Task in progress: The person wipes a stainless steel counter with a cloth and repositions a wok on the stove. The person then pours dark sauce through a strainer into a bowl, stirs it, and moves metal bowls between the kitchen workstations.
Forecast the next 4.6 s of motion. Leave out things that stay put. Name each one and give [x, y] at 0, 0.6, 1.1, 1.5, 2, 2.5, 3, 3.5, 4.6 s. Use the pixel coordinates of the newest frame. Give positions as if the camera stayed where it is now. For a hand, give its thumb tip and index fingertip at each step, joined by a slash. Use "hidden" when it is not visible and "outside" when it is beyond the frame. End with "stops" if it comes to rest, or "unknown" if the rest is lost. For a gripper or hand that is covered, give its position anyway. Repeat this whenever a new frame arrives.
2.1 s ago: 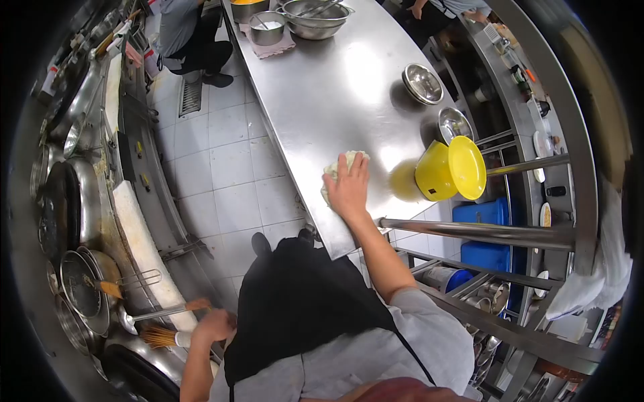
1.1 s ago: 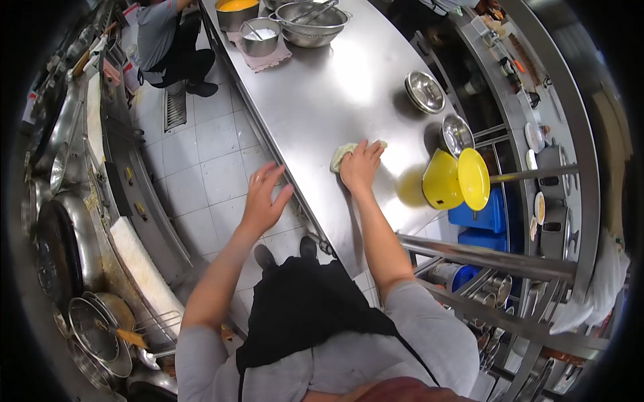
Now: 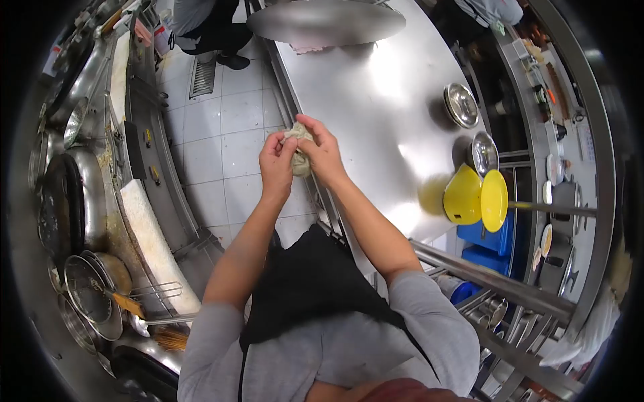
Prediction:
pale green cloth: [299, 147] [368, 187] [396, 140] [329, 86] [398, 140] [398, 182] [345, 151] [375, 106] [351, 213]
left hand: [292, 138]/[294, 134] [336, 166]/[339, 152] [301, 217]/[298, 197] [282, 235]/[279, 223] [274, 237]/[272, 228] [284, 237]/[282, 226] [285, 251]/[284, 241] [280, 255]/[279, 246] [295, 297]/[292, 287]
right hand: [302, 139]/[297, 122] [407, 166]/[410, 164] [368, 118]/[395, 108] [293, 98]/[300, 77] [369, 125]/[395, 109] [376, 179]/[398, 160] [318, 173]/[321, 145] [345, 103]/[363, 84] [337, 236]/[328, 221]

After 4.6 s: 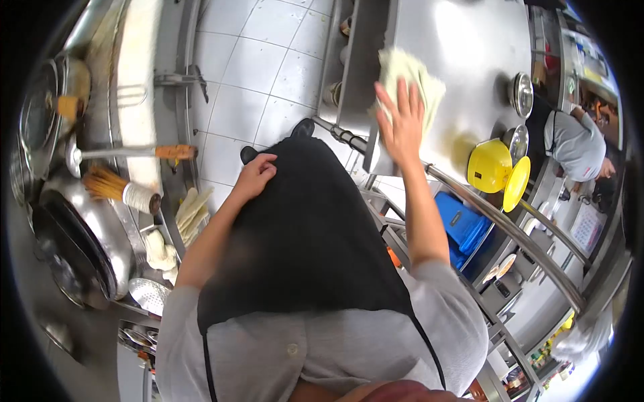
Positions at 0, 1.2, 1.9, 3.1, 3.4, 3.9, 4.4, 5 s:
long steel ladle with wooden grip: [129, 153] [129, 153] [129, 153] [129, 153] [129, 153] [129, 153] [116, 151] [46, 230]
left hand: [273, 170]/[274, 158] [247, 265]/[254, 252] outside outside outside outside outside outside
right hand: [378, 108]/[377, 88] [237, 217]/[235, 213] outside [162, 395]/[145, 383] outside [242, 279]/[237, 255] [171, 171]/[153, 158] [84, 249]/[78, 238]

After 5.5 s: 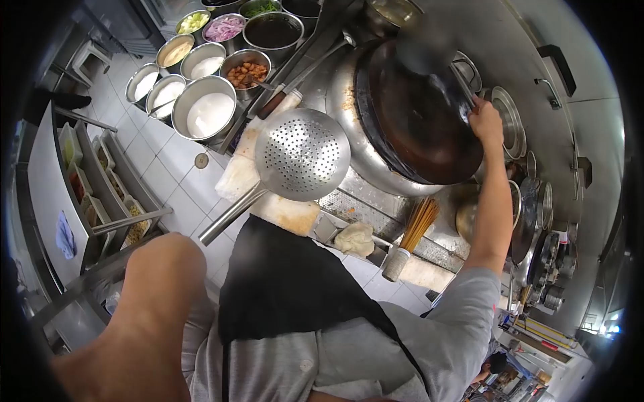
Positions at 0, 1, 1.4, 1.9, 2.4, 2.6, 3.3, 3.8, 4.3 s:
long steel ladle with wooden grip: [460, 80] [498, 99] [491, 90] [480, 73] [464, 70] [462, 71] [500, 100] [467, 97] [477, 110]
right hand: [473, 114]/[477, 96] [492, 148]/[503, 138] [505, 125]/[506, 114] [502, 101]/[499, 94] [486, 93]/[488, 97] [479, 95]/[483, 93] [513, 129]/[514, 118] [470, 126]/[474, 122] [478, 140]/[484, 133]

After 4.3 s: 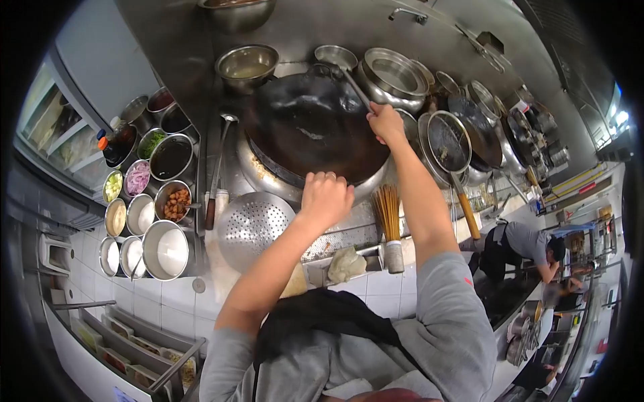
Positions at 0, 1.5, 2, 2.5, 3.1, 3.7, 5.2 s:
long steel ladle with wooden grip: [356, 90] [403, 237] stops
stack of steel pots: hidden hidden hidden [168, 275] [178, 270] [163, 357] [211, 397]
small steel pot: hidden hidden hidden hidden hidden [162, 355] [218, 356]
left hand: [348, 189]/[338, 190] [362, 281]/[351, 290] [171, 348]/[183, 352] [177, 272]/[177, 272] [177, 282]/[175, 276] [154, 374]/[151, 361] [189, 393]/[191, 343]
right hand: [371, 115]/[373, 104] [375, 345]/[369, 348] [343, 323]/[345, 321] [291, 325]/[293, 326] [293, 328]/[297, 331] [202, 380]/[168, 354] [236, 391]/[237, 384]

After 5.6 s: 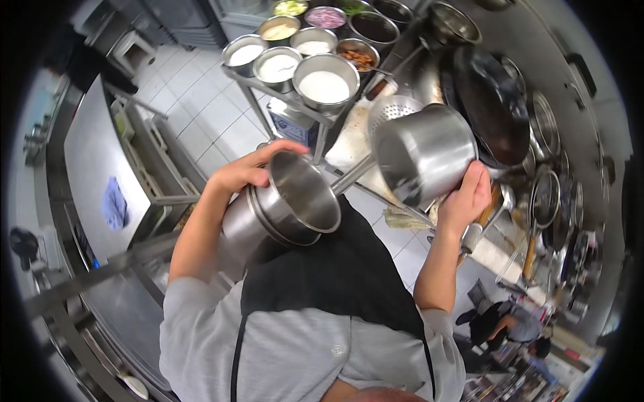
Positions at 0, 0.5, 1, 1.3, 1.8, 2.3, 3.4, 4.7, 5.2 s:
stack of steel pots: [280, 209] [248, 169] [299, 113] [424, 175] [470, 302] [412, 394] hidden [482, 314] hidden
small steel pot: [425, 153] [427, 140] [415, 130] [415, 130] [415, 130] [415, 130] [413, 129] [450, 155] [413, 130]
perforated steel strainer: [392, 116] [392, 116] [392, 116] [392, 116] [392, 116] [392, 116] [402, 136] stops
left hand: [266, 186]/[304, 152] [196, 147]/[241, 115] [224, 111]/[262, 64] [371, 190]/[404, 117] [419, 252]/[458, 227] [364, 211]/[388, 201] [343, 135]/[346, 127] [374, 93]/[359, 98] [352, 46]/[351, 50]
right hand: [472, 166]/[461, 166] [428, 155]/[433, 151] [398, 157]/[413, 138] [386, 231]/[451, 204] [438, 312]/[455, 327] [416, 388]/outside [440, 137]/[440, 134] [460, 175]/[442, 158] [411, 153]/[422, 147]

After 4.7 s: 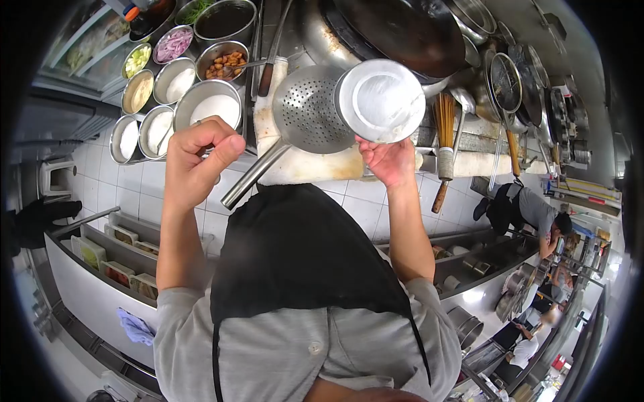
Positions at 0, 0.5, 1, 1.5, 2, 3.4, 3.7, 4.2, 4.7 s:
small steel pot: [380, 100] [326, 99] [324, 104] stops
steel pot of dark sauce: [224, 20] [224, 20] [224, 20] [217, 13] [261, 10] [379, 85] [373, 81] [353, 83] [345, 53]
left hand: [241, 142]/[231, 156] [194, 87]/[198, 87] [196, 36]/[198, 33] [194, 33]/[192, 27] [225, 28]/[217, 17] [303, 111]/[295, 93] [303, 111]/[297, 94] [302, 108]/[298, 92] [296, 73]/[305, 49]
right hand: [400, 124]/[371, 116] [335, 132]/[344, 117] [261, 22]/[262, 21] [246, 9]/[249, 4] [306, 7]/[316, 2] [409, 71]/[413, 67] [401, 63]/[409, 56] [351, 70]/[347, 68] [338, 82]/[339, 86]

